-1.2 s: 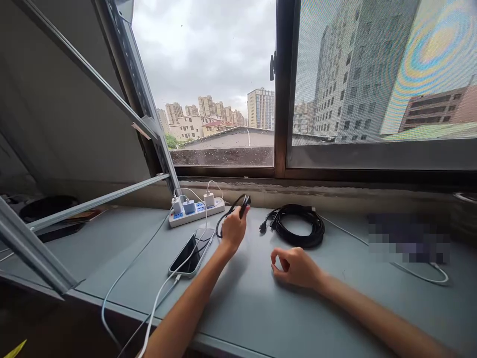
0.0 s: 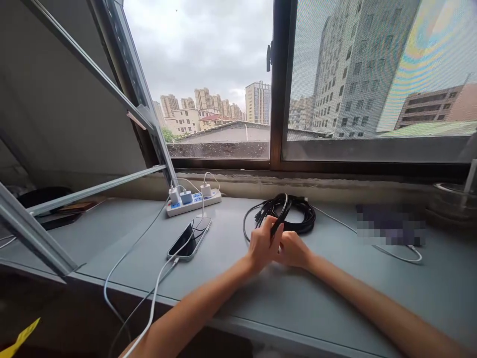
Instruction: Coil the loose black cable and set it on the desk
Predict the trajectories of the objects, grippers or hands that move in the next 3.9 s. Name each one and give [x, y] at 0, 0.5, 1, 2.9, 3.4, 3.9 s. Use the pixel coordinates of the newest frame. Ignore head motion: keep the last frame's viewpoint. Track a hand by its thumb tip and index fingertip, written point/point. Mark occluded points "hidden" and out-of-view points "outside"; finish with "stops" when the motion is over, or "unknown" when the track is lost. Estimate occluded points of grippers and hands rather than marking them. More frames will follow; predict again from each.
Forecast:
thin black HDMI cable: [270, 217] [267, 217] [268, 212] [262, 142] [281, 158] [258, 128]
left hand: [280, 226]/[279, 228] [277, 224]/[276, 226] [269, 221]/[270, 222] [229, 123]/[227, 141] [221, 120]/[221, 141] unknown
right hand: [269, 253]/[276, 253] [268, 253]/[277, 255] [271, 244]/[268, 247] [387, 120]/[383, 119] [392, 125]/[386, 113] [337, 136]/[340, 127]

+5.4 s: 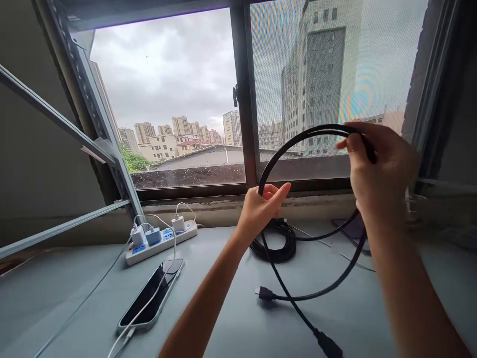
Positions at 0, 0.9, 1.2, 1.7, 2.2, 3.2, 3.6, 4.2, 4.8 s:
thin black HDMI cable: [313, 211] [321, 147] [279, 171] [267, 195] [277, 211] [254, 177] [283, 191] [257, 173] [276, 171]
left hand: [290, 186]/[280, 206] [285, 186]/[302, 215] [258, 182]/[260, 177] [235, 177]/[239, 175] [267, 188]/[268, 184] [233, 164]/[221, 187] [262, 180]/[255, 197] [237, 175]/[223, 197] [250, 173]/[238, 193]
right hand: [348, 138]/[343, 128] [383, 120]/[408, 94] [307, 162]/[312, 153] [288, 172]/[291, 156] [276, 185]/[268, 174] [282, 167]/[275, 169] [301, 154]/[298, 140] [285, 179]/[292, 168] [308, 153]/[297, 154]

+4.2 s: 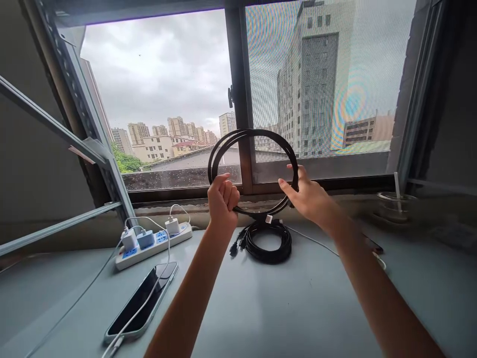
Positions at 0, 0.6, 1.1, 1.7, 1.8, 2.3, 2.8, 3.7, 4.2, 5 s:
thin black HDMI cable: [253, 174] [271, 173] [271, 200] [257, 189] [259, 190] [280, 207] [280, 193] [294, 209] [289, 214] [284, 206]
left hand: [232, 176]/[218, 198] [245, 174]/[233, 195] [249, 169]/[227, 195] [213, 155]/[203, 190] [216, 155]/[204, 191] [261, 169]/[246, 194] [248, 171]/[242, 196] [264, 194]/[260, 196] [257, 181]/[253, 191] [243, 165]/[246, 171]
right hand: [280, 180]/[288, 169] [302, 155]/[292, 155] [285, 172]/[279, 168] [287, 178]/[284, 173] [291, 169]/[286, 172] [285, 166]/[280, 158] [291, 165]/[297, 152] [293, 171]/[289, 163] [290, 175]/[280, 164] [293, 166]/[282, 167]

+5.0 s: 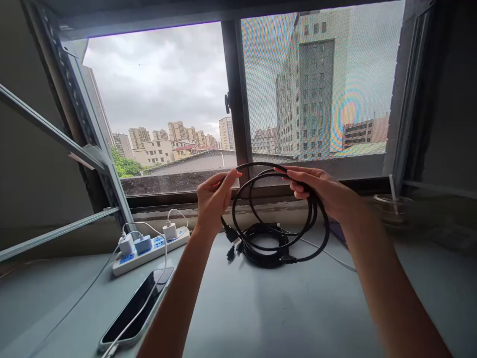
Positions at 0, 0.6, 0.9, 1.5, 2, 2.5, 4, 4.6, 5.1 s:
thin black HDMI cable: [277, 211] [279, 210] [285, 198] [282, 187] [276, 207] [290, 204] [291, 171] [274, 204] [274, 203]
left hand: [237, 171]/[241, 177] [228, 168]/[228, 192] [233, 167]/[226, 196] [262, 190]/[254, 187] [247, 180]/[243, 205] [272, 200]/[269, 244] [231, 187]/[255, 184] [234, 176]/[245, 184] [243, 176]/[258, 187]
right hand: [286, 172]/[276, 173] [290, 171]/[277, 183] [290, 174]/[288, 159] [300, 169]/[297, 142] [276, 179]/[271, 163] [298, 167]/[293, 148] [320, 163]/[329, 153] [289, 178]/[280, 164] [281, 175]/[273, 162]

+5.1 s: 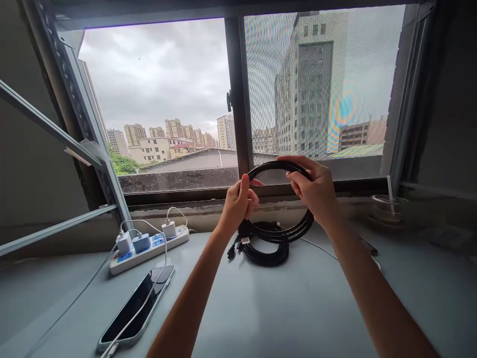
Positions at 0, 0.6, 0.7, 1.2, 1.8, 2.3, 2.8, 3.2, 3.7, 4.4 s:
thin black HDMI cable: [277, 201] [270, 214] [270, 214] [268, 219] [266, 228] [277, 221] [273, 203] [269, 200] [261, 210] [268, 239]
left hand: [247, 173]/[261, 186] [261, 177]/[255, 210] [260, 175]/[256, 210] [262, 174]/[249, 210] [250, 179]/[242, 207] [258, 181]/[251, 206] [260, 188]/[259, 213] [257, 193]/[245, 212] [246, 187]/[233, 207] [252, 235]/[249, 237]
right hand: [286, 173]/[277, 161] [258, 195]/[258, 182] [257, 194]/[259, 183] [258, 180]/[272, 201] [247, 195]/[246, 192] [261, 190]/[262, 186] [270, 176]/[268, 174] [279, 170]/[281, 166] [275, 190]/[270, 175] [278, 225]/[276, 218]

